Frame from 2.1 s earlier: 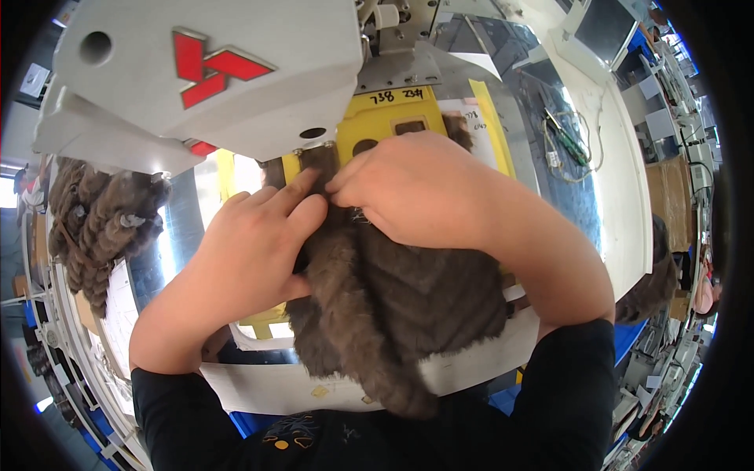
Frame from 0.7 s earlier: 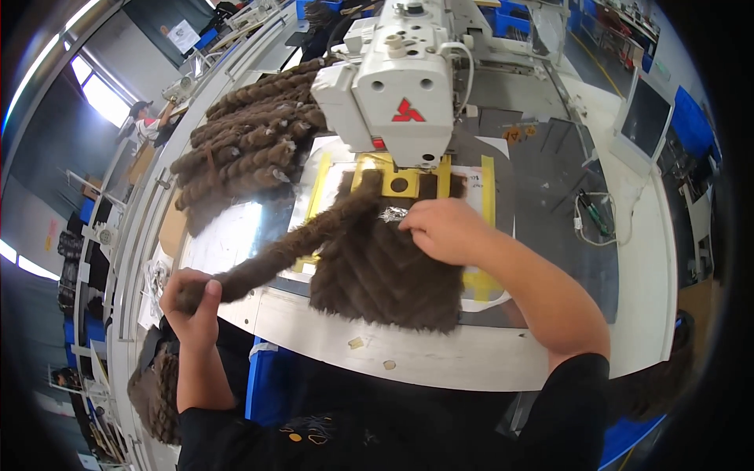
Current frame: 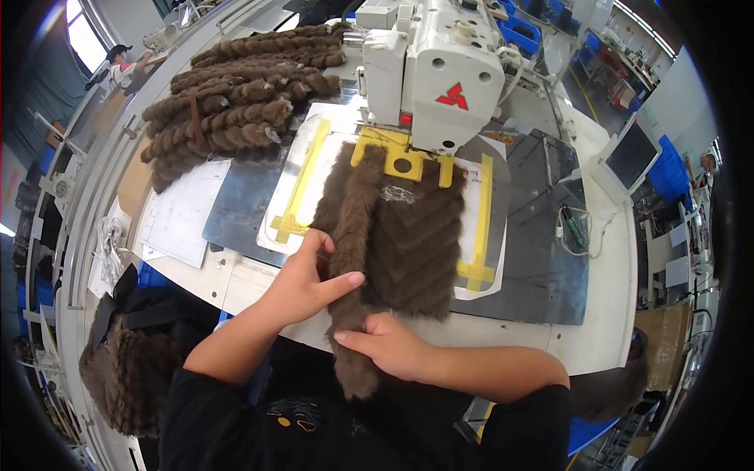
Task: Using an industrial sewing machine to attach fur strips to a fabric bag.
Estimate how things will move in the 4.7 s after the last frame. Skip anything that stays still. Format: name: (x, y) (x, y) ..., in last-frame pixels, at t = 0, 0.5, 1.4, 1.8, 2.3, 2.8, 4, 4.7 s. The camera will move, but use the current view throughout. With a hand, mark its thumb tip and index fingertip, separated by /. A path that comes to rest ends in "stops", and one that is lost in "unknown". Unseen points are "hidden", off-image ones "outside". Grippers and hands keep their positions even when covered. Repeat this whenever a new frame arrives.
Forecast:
long brown fur strip: (350, 265) (358, 266) (357, 275) (327, 252) (335, 239) (390, 195) (387, 201) (375, 204)
left hand: (352, 280)/(331, 257) (365, 275)/(371, 264) (356, 307)/(366, 255) (332, 276)/(324, 214) (336, 270)/(325, 210) (426, 300)/(440, 272) (415, 296)/(403, 283) (394, 269)/(405, 266)
right hand: (335, 335)/(334, 348) (351, 310)/(357, 335) (351, 365)/(384, 372) (381, 378)/(404, 374) (388, 348)/(408, 346) (476, 297)/(480, 286) (447, 286)/(468, 275) (441, 294)/(439, 238)

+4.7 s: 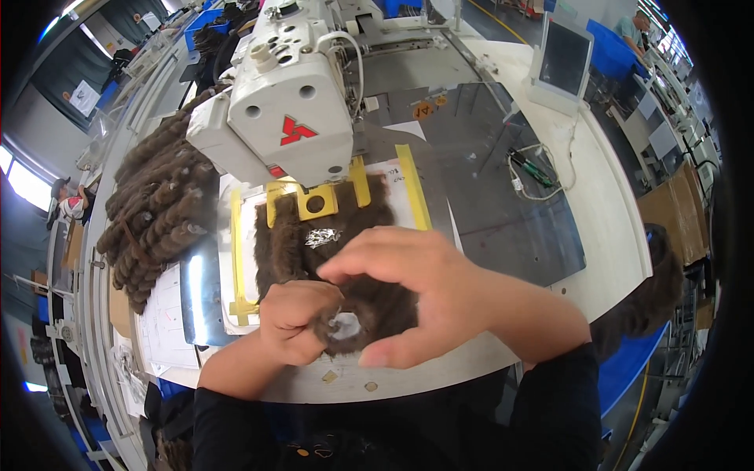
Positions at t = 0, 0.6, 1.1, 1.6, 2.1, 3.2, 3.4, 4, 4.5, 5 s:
long brown fur strip: (286, 271) (289, 267) (288, 248) (350, 296) (358, 296) (356, 290) (357, 288) (347, 289) stops
left hand: (334, 323)/(342, 317) (358, 310)/(358, 289) (355, 280)/(381, 245) (349, 253)/(359, 221) (346, 241)/(351, 218) (344, 236)/(348, 225) (345, 233)/(349, 222) (348, 233)/(348, 217) (343, 237)/(341, 224) (347, 235)/(346, 224)
right hand: (365, 351)/(339, 296) (346, 301)/(325, 271) (370, 217)/(377, 220) (351, 205)/(356, 187) (366, 195)/(367, 174) (369, 185)/(369, 169) (372, 186)/(371, 175) (384, 209)/(362, 203) (377, 206)/(372, 207) (378, 204)/(377, 207)

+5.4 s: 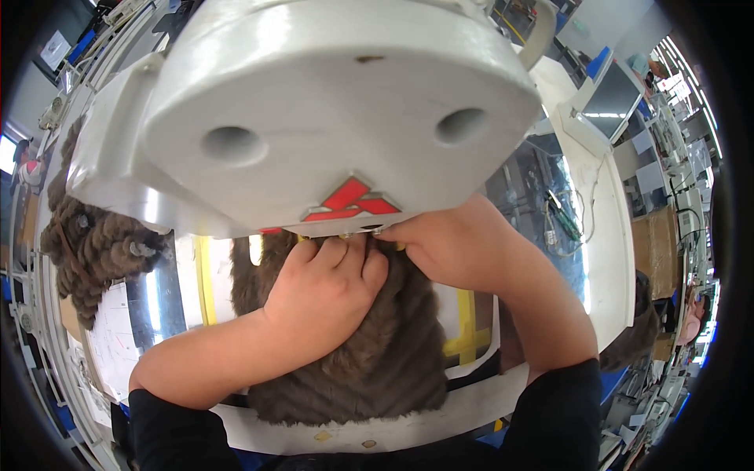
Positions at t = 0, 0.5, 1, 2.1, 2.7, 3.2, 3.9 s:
long brown fur strip: (351, 359) (358, 361) (369, 367) (349, 350) (341, 331) (338, 342) (339, 365)
left hand: (353, 281)/(361, 263) (353, 296)/(372, 256) (360, 306)/(379, 265) (332, 282)/(346, 241) (324, 275)/(336, 248) (322, 280)/(338, 253) (322, 312)/(338, 284)
right hand: (409, 238)/(387, 234) (425, 229)/(388, 223) (425, 223)/(406, 221) (407, 200)/(390, 182) (401, 247)/(368, 236) (399, 245)/(371, 236) (397, 260)/(370, 250)

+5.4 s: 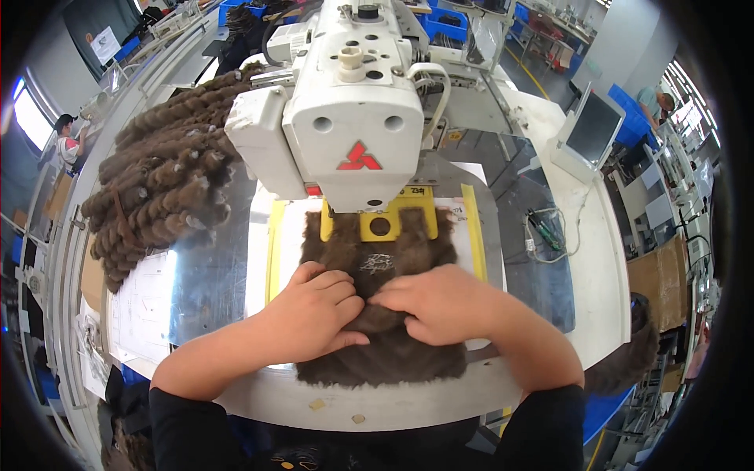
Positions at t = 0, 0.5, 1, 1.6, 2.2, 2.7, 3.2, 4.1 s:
long brown fur strip: (375, 318) (409, 353) (390, 354) (592, 388) (591, 402) hidden hidden hidden
brown chevron fur bag panel: (379, 297) (400, 332) (404, 336) (603, 383) (597, 401) (623, 368) stops
brown fur panel with black straps: hidden hidden hidden hidden hidden hidden (119, 470) (148, 451)
left hand: (366, 331)/(351, 311) (373, 368)/(382, 346) (350, 370)/(359, 346) (365, 365)/(380, 338) (362, 364)/(382, 335) (378, 372)/(392, 345) (113, 329)/(104, 321) (110, 423)/(108, 412)
right hand: (408, 313)/(387, 302) (447, 339)/(444, 309) (444, 308)/(455, 289) (629, 360)/(636, 338) (623, 385)/(625, 373) (586, 317)/(587, 307) (470, 300)/(467, 290) (475, 294)/(475, 292)

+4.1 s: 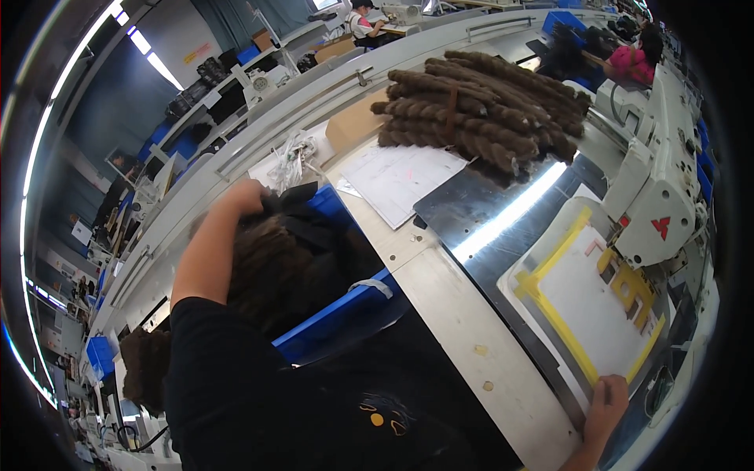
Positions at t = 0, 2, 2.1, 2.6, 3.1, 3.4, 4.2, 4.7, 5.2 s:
brown fur panel with black straps: (259, 253) (627, 339) (618, 370) (552, 389) (534, 378) (535, 376) (543, 370) (554, 361) (552, 364)
left hand: (255, 210)/(263, 203) (594, 302)/(621, 250) (595, 335)/(634, 265) (549, 310)/(584, 306) (569, 310)/(584, 305) (588, 297)/(587, 294) (588, 236)/(579, 239) (576, 256)/(574, 244) (570, 243)/(578, 231)
right hand: (603, 387)/(604, 385) (619, 379)/(655, 345) (622, 386)/(656, 380) (591, 409)/(613, 388) (598, 354)/(602, 350) (623, 339)/(621, 340) (641, 326)/(641, 343) (634, 353)/(642, 347) (607, 365)/(625, 350)

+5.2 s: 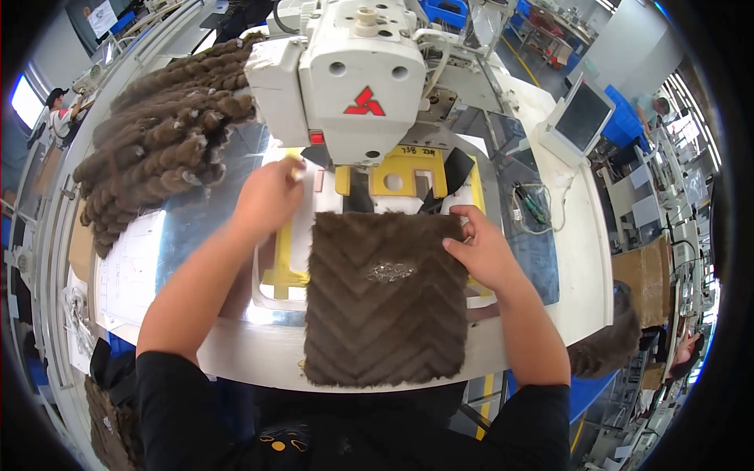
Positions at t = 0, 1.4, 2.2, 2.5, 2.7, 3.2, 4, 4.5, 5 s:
brown fur panel with black straps: (386, 297) (376, 309) (375, 310) (377, 309) (380, 313) (389, 309) (390, 304) (388, 263) (380, 266)
left hand: (299, 189)/(300, 170) (298, 156)/(294, 138) (296, 144)/(296, 131) (310, 220)/(289, 212) (326, 259)/(302, 240) (339, 257)/(321, 237) (329, 269)/(322, 249) (325, 211)/(319, 188) (317, 209)/(309, 187)
right hand: (444, 245)/(451, 215) (434, 256)/(434, 229) (437, 260)/(437, 234) (434, 241)/(438, 232) (436, 205)/(441, 223) (448, 185)/(450, 187) (455, 273)/(461, 255) (444, 214)/(450, 199) (442, 210)/(447, 185)

